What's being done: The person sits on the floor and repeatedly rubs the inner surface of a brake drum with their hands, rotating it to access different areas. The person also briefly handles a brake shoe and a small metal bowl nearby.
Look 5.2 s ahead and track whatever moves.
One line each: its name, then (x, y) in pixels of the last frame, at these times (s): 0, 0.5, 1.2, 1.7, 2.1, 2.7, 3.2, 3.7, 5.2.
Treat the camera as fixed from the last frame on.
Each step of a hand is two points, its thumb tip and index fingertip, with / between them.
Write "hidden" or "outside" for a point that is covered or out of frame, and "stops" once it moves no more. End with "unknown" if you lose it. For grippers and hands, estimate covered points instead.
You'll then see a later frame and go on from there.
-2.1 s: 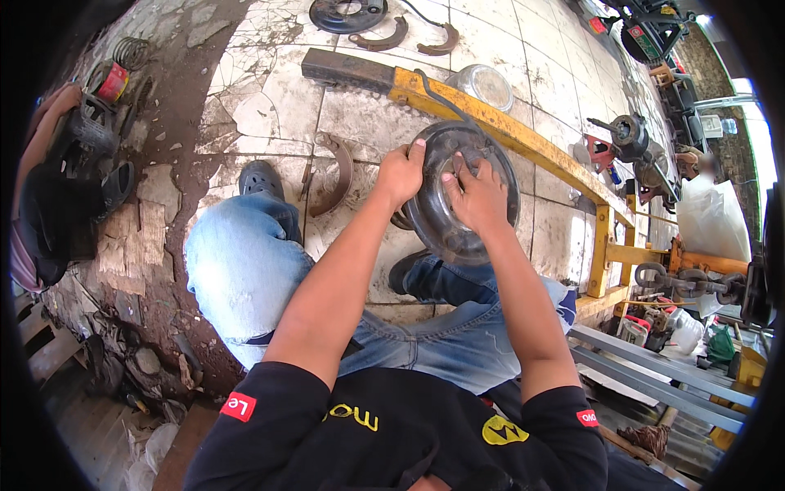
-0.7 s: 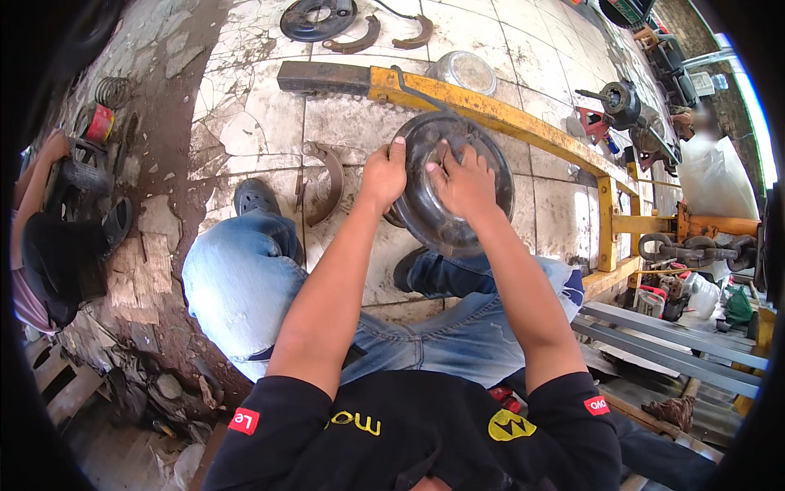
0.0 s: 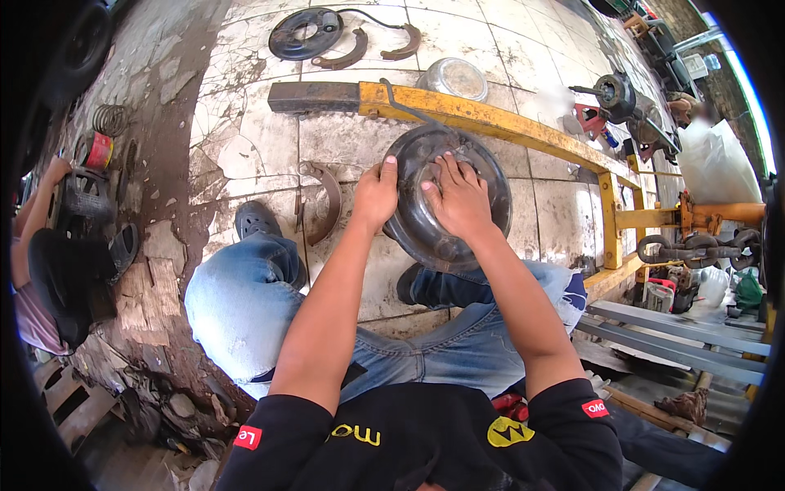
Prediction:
right hand: (425, 185)/(441, 159) (418, 176)/(436, 149) (413, 180)/(437, 152) (410, 188)/(432, 157) (410, 177)/(434, 152) (414, 179)/(437, 151) (415, 183)/(439, 154) (413, 184)/(437, 155) (428, 182)/(448, 157)

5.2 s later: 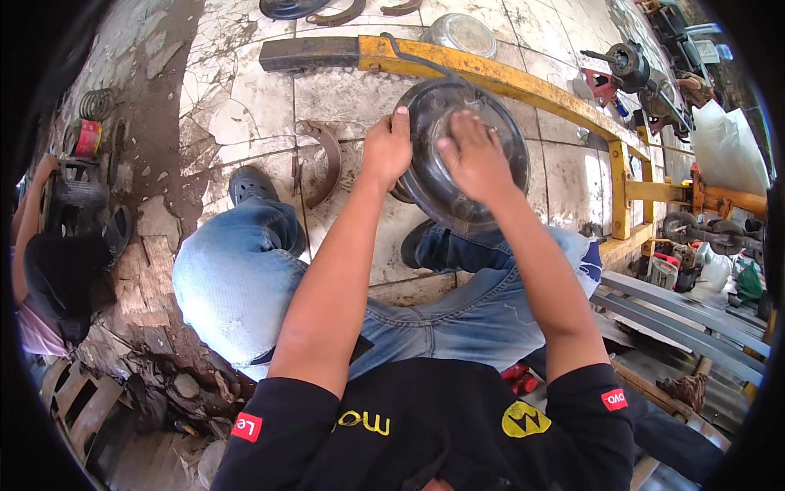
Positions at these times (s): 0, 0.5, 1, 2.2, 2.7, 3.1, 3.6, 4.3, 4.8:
small piece of brown sandpaper: hidden hidden hidden hidden (438, 168) (469, 168) (438, 172) (447, 168) (432, 146)
right hand: (438, 139)/(459, 113) (448, 134)/(462, 115) (461, 182)/(455, 164) (466, 183)/(468, 163) (440, 197)/(437, 166) (464, 216)/(453, 183) (449, 198)/(439, 167) (445, 199)/(439, 168) (434, 169)/(433, 143)

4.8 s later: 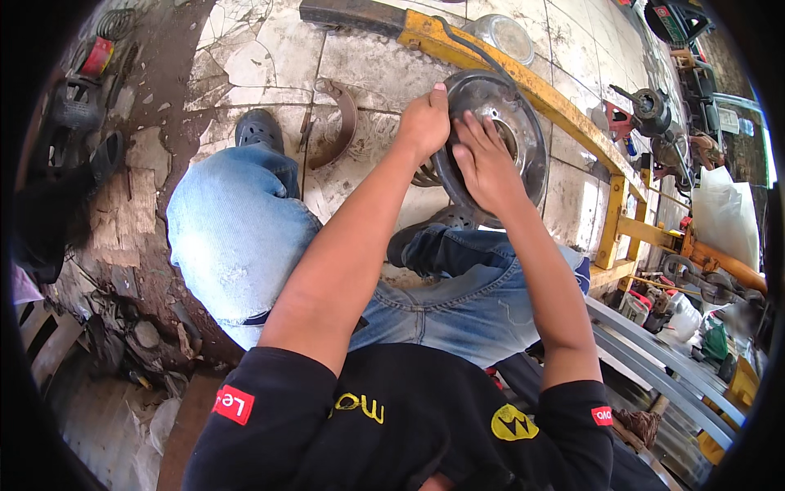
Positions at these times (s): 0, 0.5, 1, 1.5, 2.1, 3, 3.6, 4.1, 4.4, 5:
round black metal brake backing plate: (493, 144) (492, 144) (494, 144) (495, 145) (494, 146) (494, 151) (485, 148) (474, 139) (473, 138) (476, 150)
small piece of brown sandpaper: (459, 133) (457, 144) (463, 138) (460, 145) (459, 142) hidden hidden (560, 162) (546, 154) (553, 158)
left hand: (437, 85)/(443, 104) (440, 85)/(441, 107) (441, 87)/(445, 110) (442, 86)/(446, 107) (443, 87)/(447, 107) (443, 86)/(444, 105) (437, 82)/(432, 99) (429, 83)/(422, 92) (433, 100)/(426, 104) (431, 119)/(419, 114)
right hand: (456, 156)/(460, 130) (459, 167)/(461, 138) (459, 160)/(464, 133) (455, 162)/(462, 135) (457, 157)/(464, 131) (463, 155)/(478, 125) (473, 139)/(479, 117) (573, 158)/(549, 156) (563, 158)/(537, 152) (565, 161)/(537, 157)

